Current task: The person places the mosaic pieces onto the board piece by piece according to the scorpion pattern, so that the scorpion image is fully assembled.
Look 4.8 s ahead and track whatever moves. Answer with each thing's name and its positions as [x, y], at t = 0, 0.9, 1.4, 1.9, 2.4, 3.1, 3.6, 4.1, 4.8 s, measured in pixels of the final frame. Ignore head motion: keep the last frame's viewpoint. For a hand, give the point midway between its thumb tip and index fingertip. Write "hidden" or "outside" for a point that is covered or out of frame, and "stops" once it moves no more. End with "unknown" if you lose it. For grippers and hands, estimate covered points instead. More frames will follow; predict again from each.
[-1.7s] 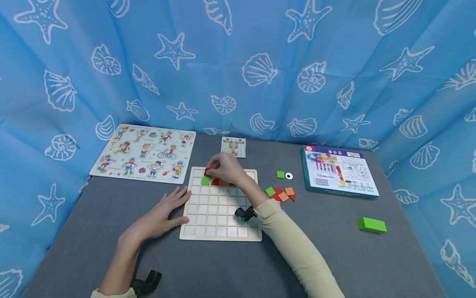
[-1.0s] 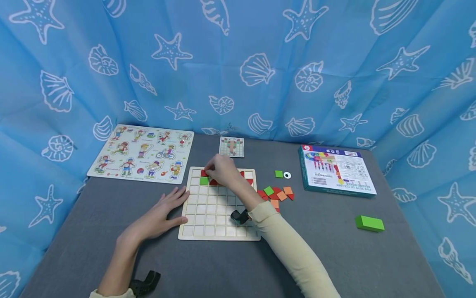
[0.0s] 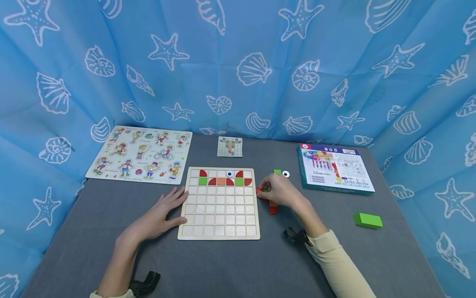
red quarter-circle tile: [260, 193] [250, 184] [233, 183] [211, 181] [197, 179] stops
right hand: [263, 193] [255, 188] [240, 187] [215, 184] [199, 182] [196, 182] [197, 182] [220, 183] [269, 189]

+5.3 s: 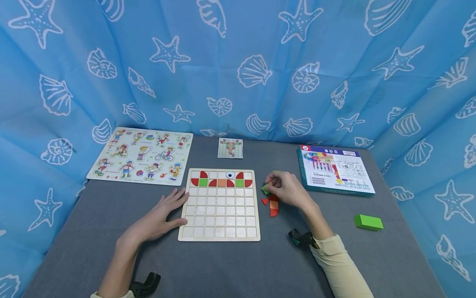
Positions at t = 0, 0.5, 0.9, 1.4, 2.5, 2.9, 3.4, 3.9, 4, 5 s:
green square tile: [266, 190] [249, 187] [226, 189] [213, 191] stops
green square tile: [277, 174] [277, 174] [277, 174] [277, 174] [278, 173] [278, 173] [271, 175] [243, 185] [241, 187] [231, 192]
right hand: [270, 187] [255, 187] [233, 190] [218, 193] [263, 177] [281, 173] [275, 174] [249, 187] [246, 189] [246, 190]

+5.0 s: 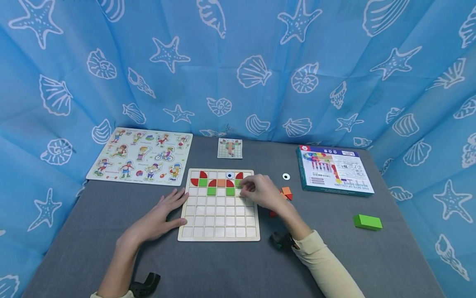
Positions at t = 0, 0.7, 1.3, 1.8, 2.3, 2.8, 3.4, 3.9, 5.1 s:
round white eye tile: [286, 176] [286, 176] [277, 177] [247, 176] [218, 175] [214, 173] stops
right hand: [246, 190] [289, 175] [281, 177] [251, 176] [222, 175] [216, 174] [217, 175] [252, 181] [278, 190]

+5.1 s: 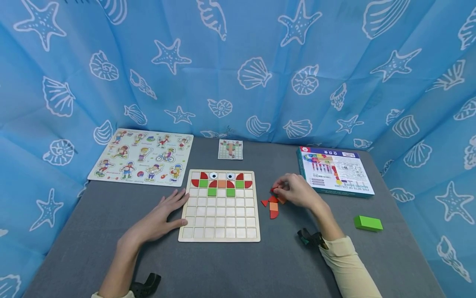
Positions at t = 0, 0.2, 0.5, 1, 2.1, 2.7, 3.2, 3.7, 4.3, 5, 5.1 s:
red quarter-circle tile: [274, 191] [266, 191] [250, 197] [228, 211] [229, 202] stops
red quarter-circle tile: [273, 199] [273, 199] hidden hidden hidden hidden [273, 198] [270, 197] [241, 196] [212, 204] [212, 205]
right hand: [279, 191] [271, 191] [254, 198] [235, 205] [234, 202] [272, 196] [277, 199] [276, 198] [242, 197] [214, 200] [214, 200]

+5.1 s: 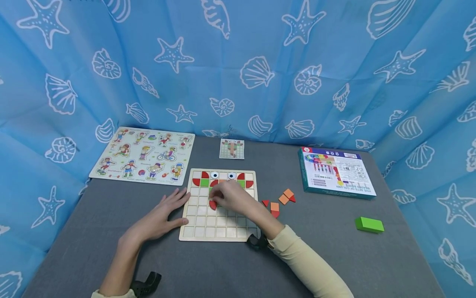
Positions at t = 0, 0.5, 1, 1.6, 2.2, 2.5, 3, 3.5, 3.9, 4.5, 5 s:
orange square tile: [284, 199] [284, 199] [284, 199] [284, 199] [284, 199] [283, 199] [280, 198] [247, 193] [226, 191] stops
right hand: [215, 200] [214, 204] [215, 202] [221, 201] [274, 195] [286, 198] [283, 197] [252, 193] [231, 193] [233, 193] [262, 196]

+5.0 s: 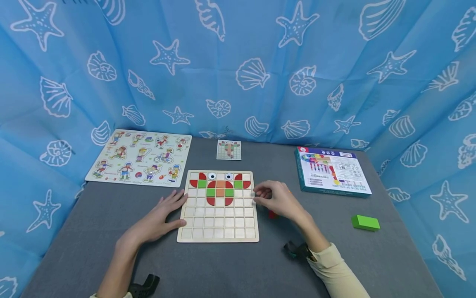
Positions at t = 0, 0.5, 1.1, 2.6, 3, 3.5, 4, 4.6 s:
orange square tile: [286, 193] [286, 192] [283, 194] [221, 202] stops
orange square tile: [272, 207] [272, 207] [272, 207] [272, 207] [272, 207] [272, 207] [272, 207] [261, 201]
right hand: [259, 196] [291, 193] [288, 194] [226, 204] [227, 203] [259, 199] [274, 207] [266, 200]

